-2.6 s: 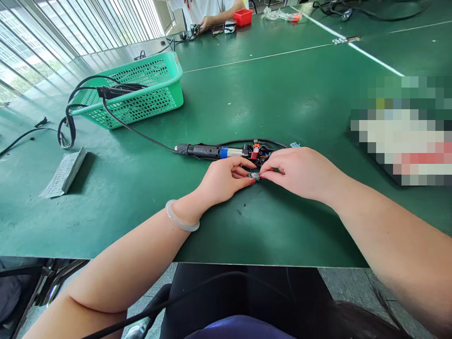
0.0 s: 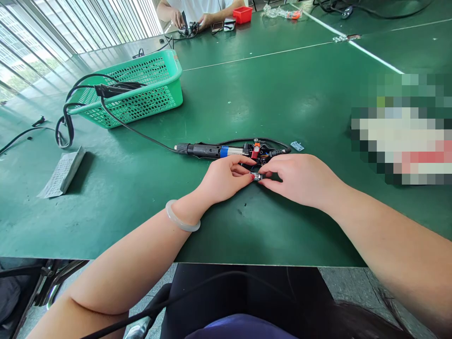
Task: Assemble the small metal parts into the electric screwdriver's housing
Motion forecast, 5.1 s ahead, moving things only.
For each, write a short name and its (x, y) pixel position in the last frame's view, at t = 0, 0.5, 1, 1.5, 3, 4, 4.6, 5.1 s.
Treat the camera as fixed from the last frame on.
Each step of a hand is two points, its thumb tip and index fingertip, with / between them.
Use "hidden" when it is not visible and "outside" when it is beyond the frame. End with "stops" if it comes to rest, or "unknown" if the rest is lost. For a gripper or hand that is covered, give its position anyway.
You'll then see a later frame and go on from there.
black electric screwdriver with open housing: (224, 152) (224, 152) (224, 152) (224, 152) (196, 172) (157, 179) stops
small grey-blue switch block: (257, 176) (257, 175) (257, 175) (257, 175) (194, 204) (149, 217) (146, 216) (144, 215)
left hand: (254, 179)/(254, 166) (256, 182)/(251, 168) (256, 182)/(251, 175) (255, 181)/(250, 175) (192, 212)/(194, 207) (145, 223)/(154, 212) (144, 219)/(150, 212) (146, 219)/(148, 212)
right hand: (263, 178)/(260, 176) (265, 177)/(264, 175) (267, 177)/(265, 176) (266, 177)/(265, 175) (228, 213)/(224, 200) (181, 222)/(180, 209) (175, 227)/(174, 212) (175, 226)/(174, 212)

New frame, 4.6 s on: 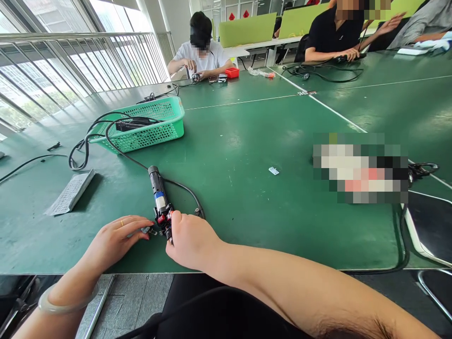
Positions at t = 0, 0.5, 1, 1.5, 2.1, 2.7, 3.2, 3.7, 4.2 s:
black electric screwdriver with open housing: (160, 197) (159, 197) (160, 197) (178, 189) (215, 179) stops
small grey-blue switch block: (148, 229) (147, 228) (130, 226) (168, 224) (233, 201) (222, 191) (227, 196) (230, 197) (233, 197)
left hand: (147, 231)/(152, 226) (149, 232)/(150, 226) (139, 225)/(134, 222) (176, 223)/(173, 222) (239, 200)/(241, 199) (222, 186)/(225, 184) (227, 192)/(232, 188) (230, 198)/(234, 189) (233, 198)/(238, 190)
right hand: (173, 238)/(173, 225) (174, 237)/(173, 225) (177, 235)/(176, 223) (214, 206)/(208, 202) (255, 187)/(243, 171) (253, 187)/(246, 172) (243, 190)/(238, 191) (240, 190)/(239, 196) (237, 191)/(238, 196)

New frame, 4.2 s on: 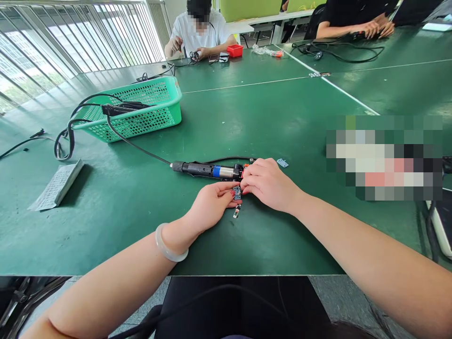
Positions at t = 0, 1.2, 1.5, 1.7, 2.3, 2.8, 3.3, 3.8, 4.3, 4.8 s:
right hand: (242, 186)/(243, 191) (241, 187)/(242, 191) (241, 186)/(242, 191) (241, 186)/(242, 191) (243, 180)/(241, 181) (243, 206)/(238, 210) (250, 190)/(247, 196) (246, 187)/(242, 191) (243, 189)/(244, 193) (246, 184)/(245, 186)

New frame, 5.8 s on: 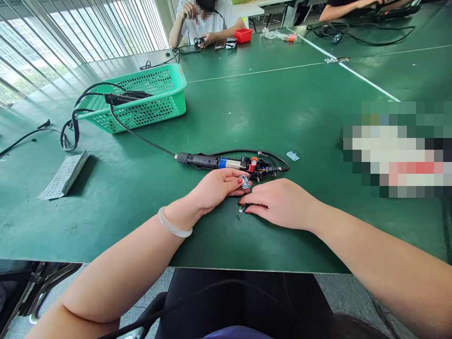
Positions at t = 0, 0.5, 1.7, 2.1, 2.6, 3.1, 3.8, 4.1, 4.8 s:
small metal contact plate: (242, 209) (245, 207) hidden (249, 200) stops
right hand: (247, 207)/(241, 206) (251, 203)/(249, 207) (243, 206)/(246, 210) (251, 196)/(250, 202) (259, 180)/(249, 184) (252, 183)/(246, 182) (251, 184)/(243, 183) (254, 180)/(250, 177) (254, 203)/(247, 208)

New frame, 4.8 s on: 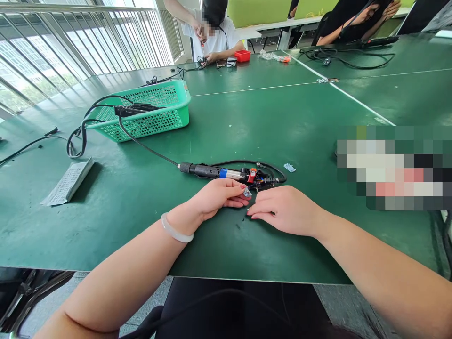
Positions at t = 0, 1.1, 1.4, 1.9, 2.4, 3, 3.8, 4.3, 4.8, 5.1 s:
small grey-blue switch block: (247, 192) (248, 194) (248, 195) (248, 192) (249, 192) (257, 199) (252, 199) stops
small metal contact plate: (251, 210) (251, 210) (251, 210) (251, 210) (251, 210) (254, 209) (250, 198) hidden hidden hidden
left hand: (245, 188)/(247, 191) (252, 191)/(246, 194) (252, 192)/(247, 195) (246, 191)/(244, 193) (247, 192)/(244, 192) (251, 209)/(251, 208) (244, 195)/(247, 196) (244, 196)/(247, 188) (243, 196)/(246, 188) (246, 195)/(246, 184)
right hand: (253, 212)/(247, 217) (253, 198)/(251, 205) (255, 197)/(253, 206) (251, 198)/(252, 199) (253, 198)/(254, 199) (264, 202)/(263, 199) (260, 202)/(260, 200) stops

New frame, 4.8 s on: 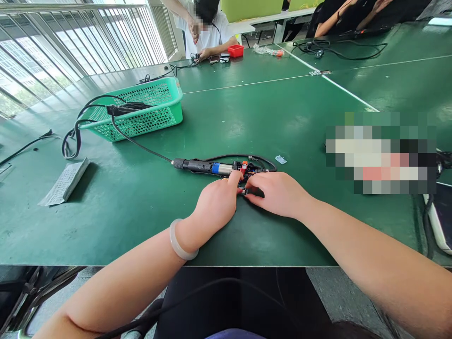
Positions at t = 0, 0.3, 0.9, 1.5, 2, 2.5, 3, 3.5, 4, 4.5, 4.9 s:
left hand: (235, 188)/(238, 181) (237, 187)/(238, 177) (236, 187)/(237, 175) (237, 188)/(238, 188) (238, 187)/(241, 188) (241, 190)/(242, 182) (242, 189)/(246, 189) (244, 189)/(244, 190) (243, 189)/(242, 190) (241, 188)/(242, 185) (239, 190)/(238, 183)

